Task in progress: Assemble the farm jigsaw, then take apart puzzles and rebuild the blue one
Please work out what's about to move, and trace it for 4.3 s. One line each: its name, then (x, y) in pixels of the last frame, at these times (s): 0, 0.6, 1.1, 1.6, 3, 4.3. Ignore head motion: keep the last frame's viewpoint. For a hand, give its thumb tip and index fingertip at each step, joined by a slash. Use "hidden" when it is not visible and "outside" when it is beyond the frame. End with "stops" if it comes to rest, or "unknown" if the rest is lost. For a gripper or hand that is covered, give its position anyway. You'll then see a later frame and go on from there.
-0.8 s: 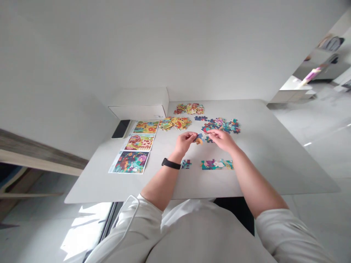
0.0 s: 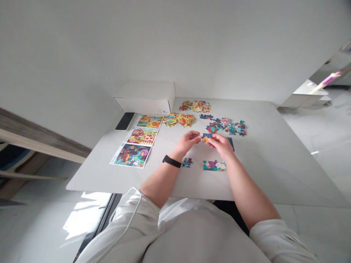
blue puzzle piece with orange patch: (206, 139) (200, 134) (205, 137) (206, 138) (207, 139) (203, 138)
left hand: (202, 136)/(198, 134) (198, 133)/(194, 134) (202, 137)/(198, 136) (204, 144)/(205, 137) (204, 141)/(207, 140) (196, 138)/(199, 130)
right hand: (207, 138)/(208, 138) (224, 130)/(223, 130) (208, 140)/(209, 140) (209, 140)/(210, 139) (220, 143)/(214, 140) (219, 142)/(214, 140)

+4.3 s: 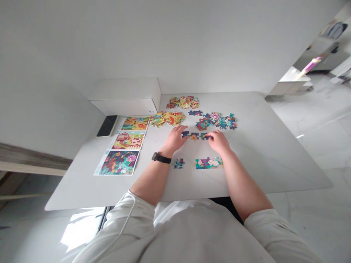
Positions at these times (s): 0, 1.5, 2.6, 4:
left hand: (187, 137)/(189, 127) (184, 140)/(188, 133) (185, 140)/(188, 137) (199, 137)/(202, 130)
right hand: (211, 138)/(205, 136) (194, 139)/(191, 134) (193, 138)/(190, 136) (209, 133)/(206, 126)

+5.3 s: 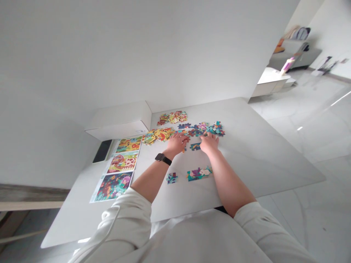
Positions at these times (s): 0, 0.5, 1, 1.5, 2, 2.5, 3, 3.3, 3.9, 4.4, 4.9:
left hand: (186, 141)/(187, 139) (193, 141)/(195, 136) (189, 140)/(189, 136) (186, 140)/(185, 137) (189, 140)/(190, 136) (190, 139)/(191, 134) (189, 139)/(195, 135) (188, 137)/(191, 134) (180, 137)/(182, 136) (163, 146)/(163, 144) (169, 150)/(169, 145)
right hand: (202, 141)/(199, 138) (203, 142)/(198, 140) (204, 142)/(198, 141) (204, 142)/(198, 141) (203, 142)/(197, 141) (202, 141)/(197, 140) (203, 139)/(200, 136) (207, 139)/(205, 135) (221, 124)/(220, 121) (223, 122)/(221, 122) (211, 131)/(210, 129)

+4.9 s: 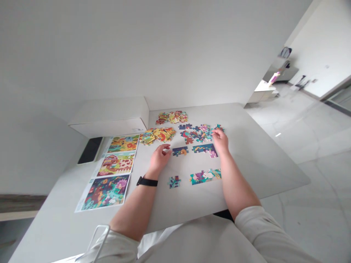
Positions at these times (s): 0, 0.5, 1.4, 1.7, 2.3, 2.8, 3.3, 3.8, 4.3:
dark blue corner puzzle piece: (182, 127) (182, 127) (182, 127) (182, 127) (182, 127) (181, 127) (174, 145) (175, 148) (176, 149)
right hand: (213, 133)/(211, 132) (205, 142)/(202, 140) (221, 130)/(219, 129) (207, 131)/(205, 130) (184, 129)/(180, 126) (182, 128)/(185, 128) (178, 147)/(181, 147) stops

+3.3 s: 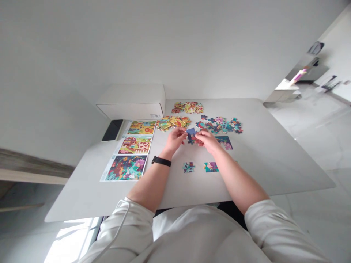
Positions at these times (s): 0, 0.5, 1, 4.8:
dark blue corner puzzle piece: (191, 132) (191, 134) (192, 136) (185, 139)
blue and purple puzzle piece: (204, 118) (204, 118) (204, 118) (199, 126)
left hand: (188, 133)/(186, 131) (188, 134)/(187, 130) (190, 141)/(190, 132) (174, 126)/(175, 132)
right hand: (194, 134)/(196, 135) (194, 135)/(195, 135) (195, 136)/(195, 136) (201, 129)/(202, 127)

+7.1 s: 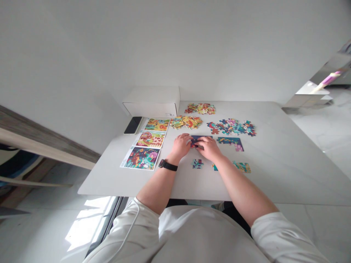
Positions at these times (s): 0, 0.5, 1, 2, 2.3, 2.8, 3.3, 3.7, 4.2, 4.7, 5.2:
left hand: (190, 142)/(194, 140) (191, 145)/(196, 142) (190, 137)/(191, 131) (183, 134)/(183, 132) (184, 134)/(184, 132) (183, 133)/(182, 132) (226, 129)/(227, 126) (236, 134)/(240, 131) (227, 131)/(228, 128) (226, 126)/(224, 123) (230, 129)/(231, 124)
right hand: (197, 148)/(193, 145) (197, 148)/(194, 145) (199, 145)/(196, 143) (230, 129)/(228, 125) (249, 131)/(248, 125) (252, 134)/(253, 129) (251, 136)/(252, 132) (252, 135)/(250, 130) (251, 135)/(249, 132) stops

